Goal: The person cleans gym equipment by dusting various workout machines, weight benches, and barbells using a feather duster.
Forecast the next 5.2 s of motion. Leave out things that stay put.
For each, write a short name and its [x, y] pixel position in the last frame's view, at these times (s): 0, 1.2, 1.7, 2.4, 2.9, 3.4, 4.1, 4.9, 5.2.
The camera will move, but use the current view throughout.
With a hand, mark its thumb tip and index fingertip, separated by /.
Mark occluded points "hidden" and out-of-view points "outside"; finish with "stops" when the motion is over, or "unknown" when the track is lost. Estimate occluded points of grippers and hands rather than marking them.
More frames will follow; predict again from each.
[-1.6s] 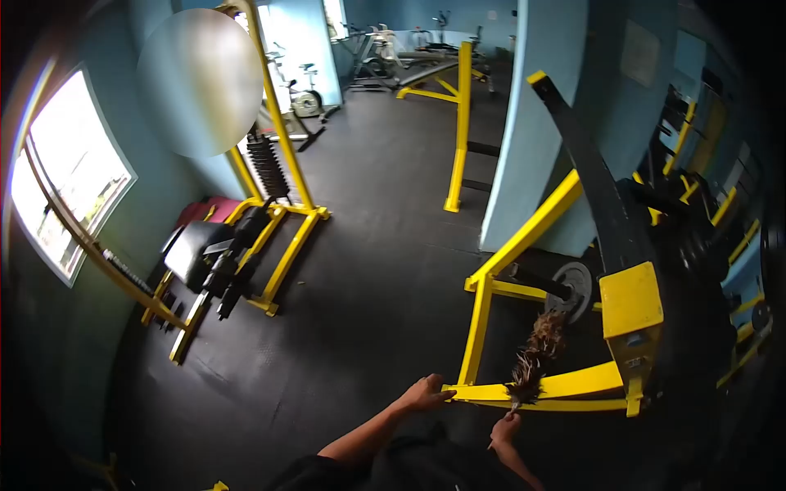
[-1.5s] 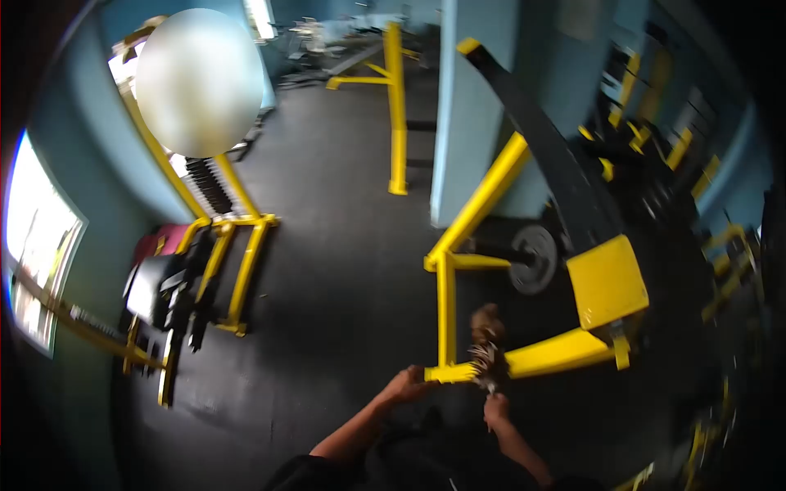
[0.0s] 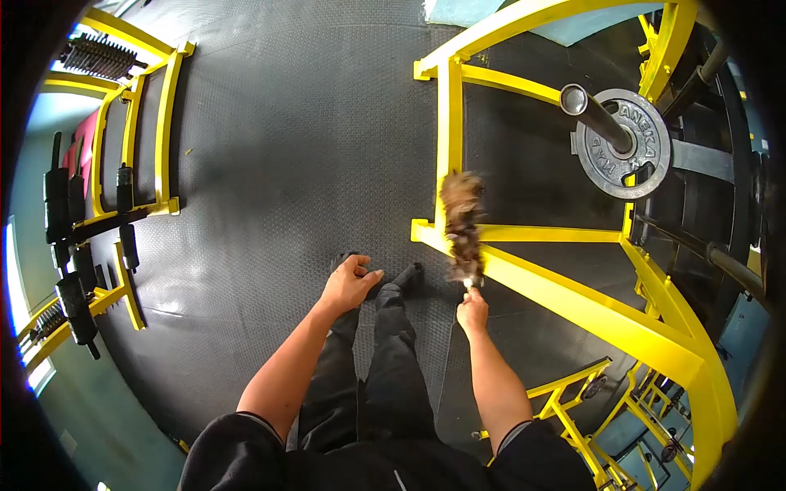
brown feather duster: [464, 233] [636, 267] [601, 228] [660, 240] [575, 143] [703, 168] [691, 234] hidden [658, 16]
left hand: [380, 275]/[364, 263] [404, 315]/[389, 271] [524, 213]/[512, 155] [596, 73]/[584, 57] [591, 55]/[595, 51] [626, 41]/[628, 46] [626, 25]/[638, 30] unknown
right hand: [469, 297]/[469, 292] [549, 359]/[557, 347] [507, 321]/[531, 307] [556, 284]/[578, 276] [491, 199]/[507, 205] [656, 153]/[651, 146] [540, 290]/[562, 295] unknown

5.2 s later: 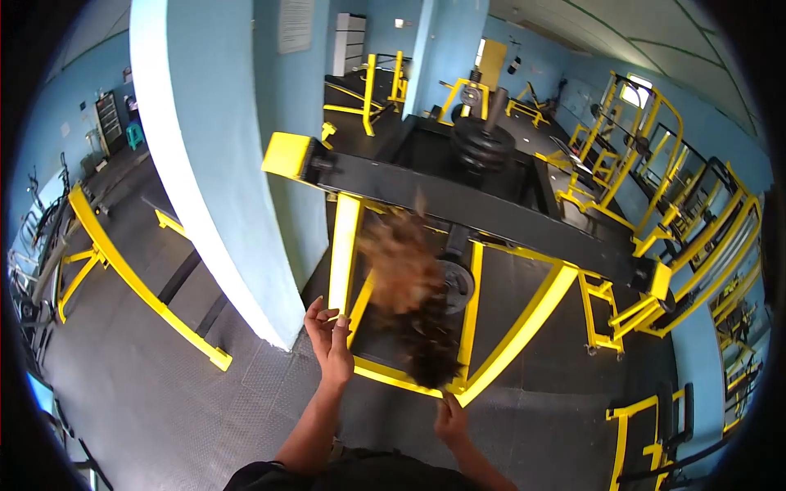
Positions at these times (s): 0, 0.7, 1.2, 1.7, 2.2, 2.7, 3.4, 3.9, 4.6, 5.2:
brown feather duster: [414, 304] [328, 264] [376, 252] [370, 297] [333, 337] [325, 330] [322, 407] [483, 448] [569, 406] [588, 317]
left hand: [344, 320]/[324, 300] [292, 269]/[288, 254] [287, 268]/[284, 258] [317, 323]/[314, 323] [329, 356]/[326, 357] [305, 389]/[299, 390] [308, 387]/[304, 381] [414, 427]/[404, 418] [572, 427]/[567, 430] [613, 329]/[605, 327]
right hand: [439, 400]/[441, 387] [350, 364]/[353, 354] [433, 349]/[429, 325] [414, 357]/[416, 345] [386, 354]/[383, 346] [352, 373]/[352, 369] [357, 426]/[367, 430] outside [546, 469]/[544, 472] [603, 376]/[598, 380]

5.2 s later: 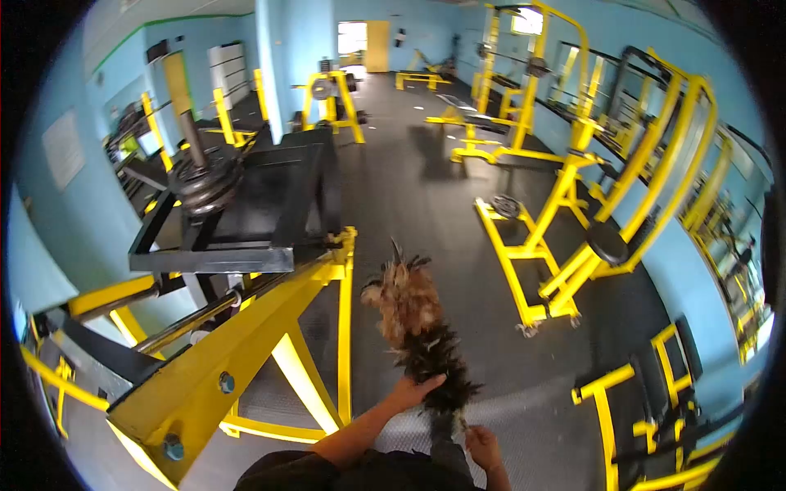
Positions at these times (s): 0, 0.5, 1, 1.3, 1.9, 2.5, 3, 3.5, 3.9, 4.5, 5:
brown feather duster: [424, 346] [316, 251] [331, 160] [342, 167] [344, 223] [375, 179] [319, 155] [315, 131] [259, 144] [232, 126] [222, 142]
left hand: [441, 378]/[437, 368] [345, 290]/[315, 284] [302, 213]/[290, 204] [297, 216]/[281, 209] [308, 219]/[284, 207] [308, 216]/[286, 205] [322, 171]/[303, 157] [316, 140]/[288, 143] [310, 141]/[283, 149] [279, 143]/[257, 161] [235, 147]/[218, 143]
right hand: [463, 434]/[460, 437] [414, 265]/[404, 257] [399, 197]/[393, 192] [400, 208]/[395, 204] [401, 226]/[398, 227] [411, 219]/[406, 222] [378, 190]/[373, 190] [364, 120]/[357, 119] [315, 128]/[310, 127] [278, 109]/[274, 111] [259, 108]/[254, 111]

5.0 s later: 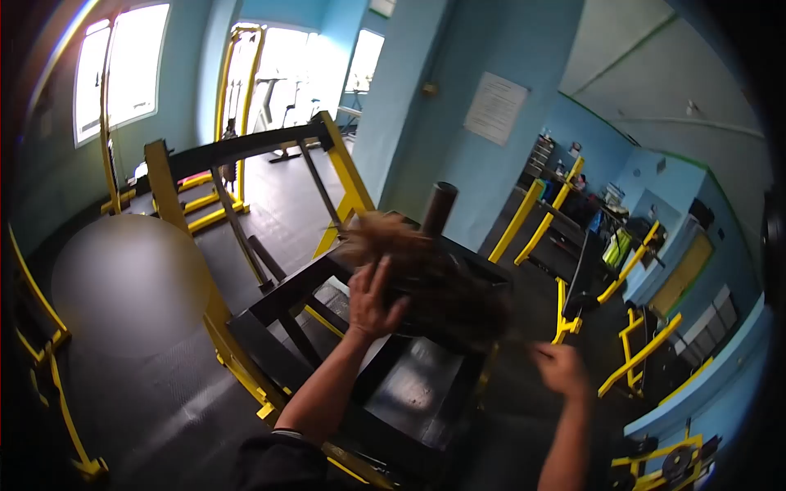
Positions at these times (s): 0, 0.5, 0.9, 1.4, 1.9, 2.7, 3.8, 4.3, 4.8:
brown feather duster: [432, 285] [397, 230] [416, 213] [499, 279] [511, 327] [495, 340] [466, 328] [478, 351] [468, 375]
left hand: [407, 302]/[383, 260] [407, 290]/[387, 253] [408, 294]/[392, 259] [412, 293]/[401, 261] [450, 339]/[456, 311] [496, 361]/[509, 335] [491, 358]/[510, 334] [496, 354]/[511, 335] [480, 412]/[501, 386]
right hand: [534, 355]/[533, 347] [501, 249]/[501, 245] [476, 227]/[475, 224] [551, 330]/[551, 328] [581, 365]/[580, 362] [452, 410]/[448, 405] [435, 376]/[428, 373] [442, 409]/[449, 396] [427, 438]/[427, 427]

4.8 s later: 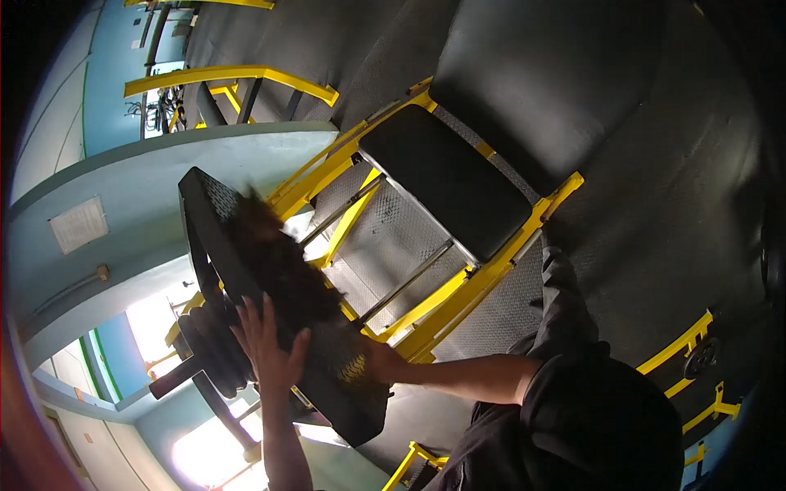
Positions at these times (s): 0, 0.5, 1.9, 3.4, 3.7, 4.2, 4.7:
brown feather duster: [285, 270] [355, 349] [403, 370] [377, 188] [344, 158] [372, 144] [473, 159]
left hand: [304, 332]/[263, 298] [326, 359]/[280, 329] [390, 402]/[359, 372] [464, 297]/[453, 295] [467, 302]/[458, 300] [432, 264]/[419, 259] [466, 276]/[455, 269]
right hand: [357, 359]/[348, 344] [396, 390]/[392, 387] [448, 418]/[447, 414] [419, 173]/[421, 174] [388, 137]/[391, 136] [423, 172]/[420, 161] [518, 191]/[519, 184]

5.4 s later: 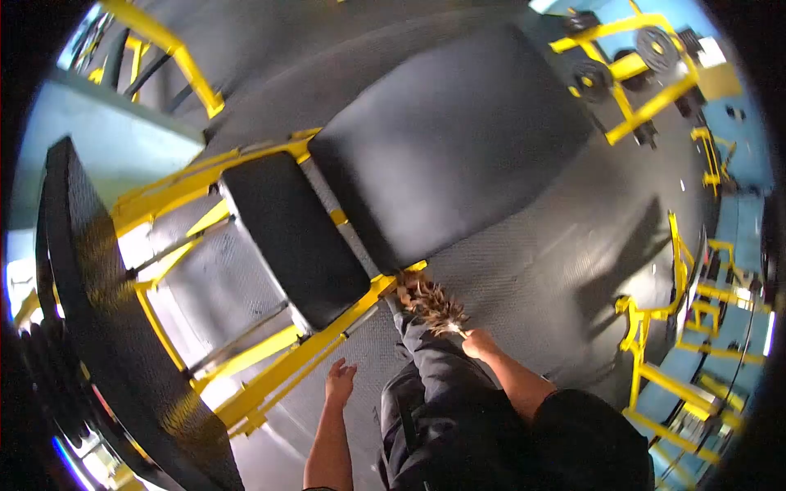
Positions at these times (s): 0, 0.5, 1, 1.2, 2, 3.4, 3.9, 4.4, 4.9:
brown feather duster: [429, 303] [446, 303] [466, 288] [505, 234] [630, 171] [623, 92] [579, 38] [535, 3] [474, 4]
left hand: [355, 369]/[343, 361] [368, 389]/[369, 378] [456, 331]/[439, 309] [515, 276]/[507, 250] [564, 210]/[546, 200] [590, 101]/[567, 83] [572, 86]/[548, 76] [547, 45]/[519, 36] [519, 23]/[496, 30]
right hand: [467, 342]/[468, 341] [439, 328]/[445, 336] [450, 313]/[451, 314] [469, 272]/[464, 275] [622, 231]/[618, 227] [651, 126]/[648, 129] [615, 76]/[606, 73] [580, 20]/[572, 23] [516, 3]/[511, 8]

